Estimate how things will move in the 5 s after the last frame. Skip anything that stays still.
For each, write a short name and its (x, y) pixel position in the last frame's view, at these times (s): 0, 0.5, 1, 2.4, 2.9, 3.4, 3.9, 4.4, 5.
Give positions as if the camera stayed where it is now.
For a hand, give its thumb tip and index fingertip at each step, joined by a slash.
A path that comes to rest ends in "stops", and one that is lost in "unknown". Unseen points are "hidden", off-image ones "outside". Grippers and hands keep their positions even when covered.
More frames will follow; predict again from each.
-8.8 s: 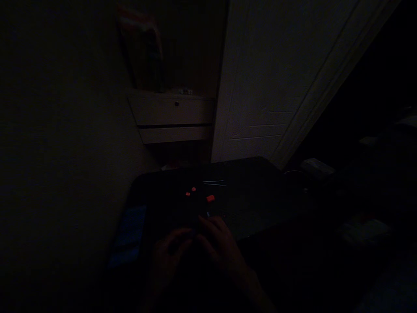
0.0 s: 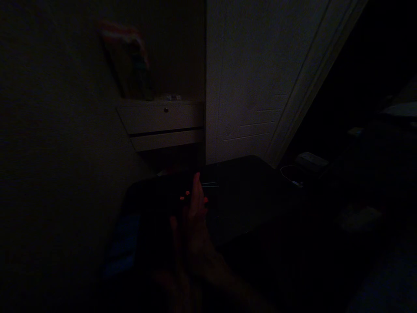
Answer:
thin metal sculpting tool: hidden hidden (204, 219) (189, 242) (208, 217) (187, 241) (184, 244) (186, 244) hidden
left hand: (198, 234)/(198, 220) (158, 236)/(168, 217) (180, 246)/(179, 240) (179, 242)/(180, 239) (179, 243)/(181, 242) stops
right hand: (166, 219)/(190, 185) (176, 245)/(174, 228) (184, 248)/(175, 242) (203, 248)/(190, 241) (219, 224)/(209, 217) (202, 254)/(189, 240) (192, 255)/(181, 243) stops

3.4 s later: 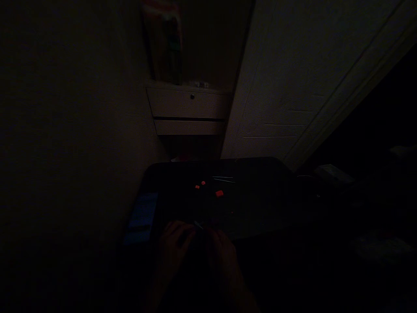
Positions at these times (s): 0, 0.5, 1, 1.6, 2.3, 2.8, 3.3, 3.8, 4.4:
thin metal sculpting tool: (201, 228) (198, 230) (200, 230) hidden hidden hidden hidden hidden (202, 209)
right hand: (213, 244)/(202, 227) (203, 242)/(193, 228) (203, 244)/(193, 229) (203, 242)/(194, 229) (202, 242)/(191, 232) (201, 249)/(191, 242) (201, 246)/(190, 240) (204, 246)/(191, 234) (204, 208)/(200, 211)

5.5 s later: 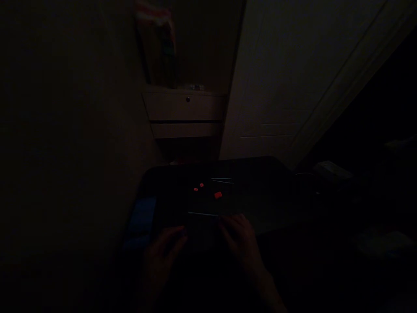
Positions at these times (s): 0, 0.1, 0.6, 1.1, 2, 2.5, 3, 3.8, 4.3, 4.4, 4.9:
small dark purple clay piece: hidden hidden (193, 232) (199, 240) (202, 243) (204, 244) (201, 242) (205, 244) (206, 246) (207, 249) (210, 239)
left hand: (184, 236)/(182, 230) (185, 237)/(182, 230) (189, 232)/(187, 233) (196, 239)/(199, 233) (200, 245)/(197, 264) (207, 240)/(204, 251) (201, 245)/(201, 248) (205, 246)/(205, 247) (206, 245)/(208, 259) (208, 245)/(208, 264) (205, 250)/(206, 241)
right hand: (222, 224)/(216, 218) (228, 223)/(223, 219) (199, 244)/(195, 236) (203, 245)/(198, 242) (202, 250)/(196, 247) (209, 250)/(204, 249) (204, 252)/(201, 242) (210, 255)/(203, 246) (212, 256)/(205, 245) (214, 257)/(204, 250) (215, 244)/(212, 237)

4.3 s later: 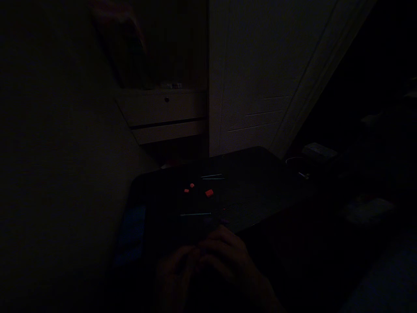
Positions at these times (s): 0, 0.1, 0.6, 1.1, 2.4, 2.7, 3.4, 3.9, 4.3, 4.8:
small dark purple clay piece: (198, 248) (199, 251) (201, 240) (199, 244) (199, 243) (203, 245) (202, 239) (203, 250) (203, 243) (198, 245)
left hand: (198, 247)/(203, 260) (200, 247)/(202, 265) (197, 252)/(199, 243) (191, 253)/(192, 249) unknown
right hand: (203, 257)/(196, 248) (205, 258)/(195, 253) (205, 244)/(202, 238) (202, 249)/(200, 242) (203, 251)/(198, 246) (206, 250)/(199, 249) (205, 246)/(203, 239) (210, 257)/(201, 256) (205, 253)/(204, 250) (204, 255)/(197, 250)

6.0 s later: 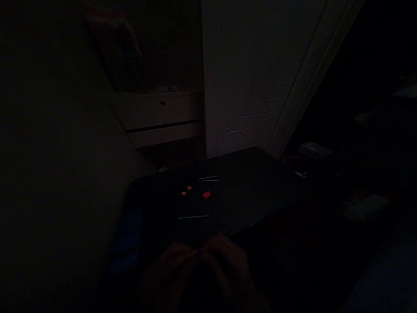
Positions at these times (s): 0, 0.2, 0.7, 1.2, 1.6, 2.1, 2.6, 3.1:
small dark purple clay piece: (198, 252) (199, 242) (197, 244) (199, 252) (196, 249) (201, 256) (196, 254) (197, 256)
left hand: (190, 261)/(198, 258) (192, 253)/(195, 245) (191, 254)/(198, 251) (193, 256)/(195, 255) (193, 256)/(193, 252) (195, 265)/(197, 258) (194, 262)/(195, 261) (196, 259)/(195, 262)
right hand: (205, 253)/(199, 256) (202, 249)/(201, 244) (201, 255)/(195, 245) (201, 260)/(199, 256) (203, 261)/(197, 253) (202, 265)/(197, 259) (200, 269)/(193, 254) (202, 268)/(192, 258)

